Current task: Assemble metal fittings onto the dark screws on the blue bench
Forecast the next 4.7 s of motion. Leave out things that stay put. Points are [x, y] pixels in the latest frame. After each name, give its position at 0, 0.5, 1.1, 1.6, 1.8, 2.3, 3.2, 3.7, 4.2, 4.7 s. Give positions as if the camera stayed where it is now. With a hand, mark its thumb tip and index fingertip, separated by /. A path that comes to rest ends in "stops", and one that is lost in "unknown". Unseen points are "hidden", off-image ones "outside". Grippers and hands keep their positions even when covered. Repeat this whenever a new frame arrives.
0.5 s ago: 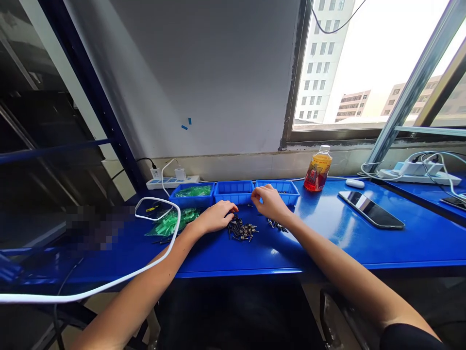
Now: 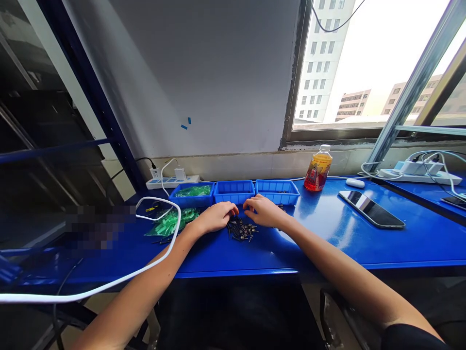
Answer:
left hand: [225, 216]/[238, 216] [228, 216]/[236, 215] [228, 214]/[236, 215] [228, 215]/[236, 214] [229, 215]/[237, 214] [229, 215]/[236, 215] [229, 213]/[236, 214] [235, 207]/[240, 210] stops
right hand: [245, 212]/[243, 211] [244, 217]/[242, 214] [244, 218]/[241, 214] [244, 218]/[241, 214] [244, 219]/[241, 215] [244, 219]/[241, 215] [245, 220]/[241, 215] [239, 220]/[238, 217] stops

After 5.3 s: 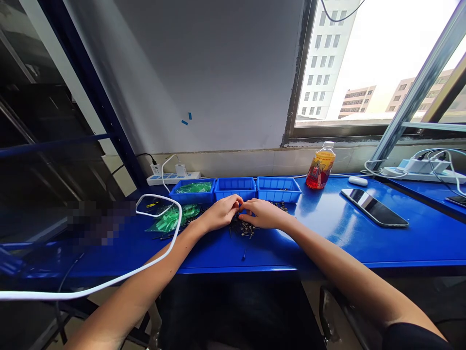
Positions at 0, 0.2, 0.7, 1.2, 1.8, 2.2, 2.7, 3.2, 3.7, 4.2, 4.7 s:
right hand: [239, 218]/[240, 216] [238, 218]/[242, 218] [238, 218]/[240, 213] [238, 219]/[240, 213] [239, 219]/[239, 214] [240, 219]/[240, 214] [240, 220]/[240, 214] [240, 219]/[239, 215] [246, 207]/[239, 209] [243, 210]/[238, 210] [241, 213]/[236, 209]

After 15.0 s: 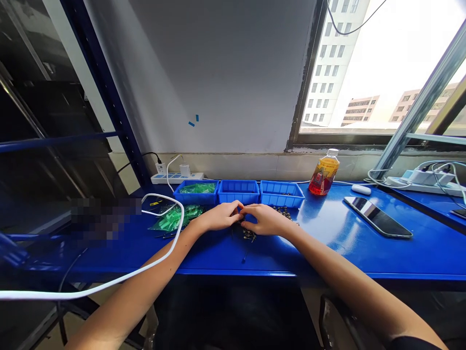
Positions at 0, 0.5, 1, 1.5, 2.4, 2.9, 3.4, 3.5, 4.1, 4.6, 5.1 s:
dark screw: [241, 213] hidden hidden hidden hidden [244, 200] [240, 203] [241, 202] [246, 199] stops
left hand: [241, 217]/[244, 214] [245, 215]/[243, 213] [243, 213]/[251, 199] [238, 211]/[246, 208] [229, 208]/[231, 211] [245, 191]/[248, 190] [244, 196]/[241, 203] [244, 194]/[240, 205] [245, 200]/[245, 201] [245, 201]/[246, 202] [244, 201]/[246, 206]
right hand: [242, 225]/[239, 221] [241, 225]/[240, 223] [240, 223]/[242, 225] [242, 216]/[239, 214] [235, 215]/[235, 212] [242, 205]/[243, 202] [243, 207]/[245, 205] [244, 206]/[245, 205] [248, 197]/[248, 202] [249, 199]/[247, 203] [248, 202]/[244, 197]

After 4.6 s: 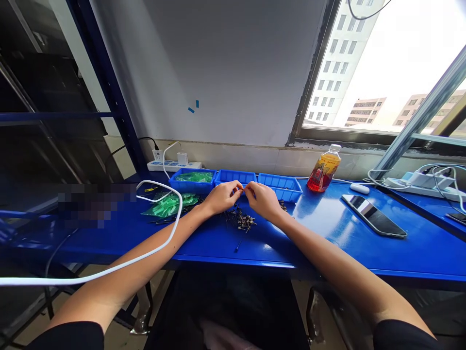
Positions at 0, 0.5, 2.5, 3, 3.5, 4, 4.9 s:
dark screw: [242, 190] [242, 189] [285, 176] hidden hidden hidden hidden
small metal fitting: [244, 189] [244, 189] [287, 175] hidden hidden hidden hidden
right hand: [246, 189]/[244, 193] [245, 192]/[241, 188] [287, 172]/[285, 174] [254, 170]/[251, 167] [246, 182]/[244, 187] [248, 202]/[243, 203] [240, 203]/[239, 203]

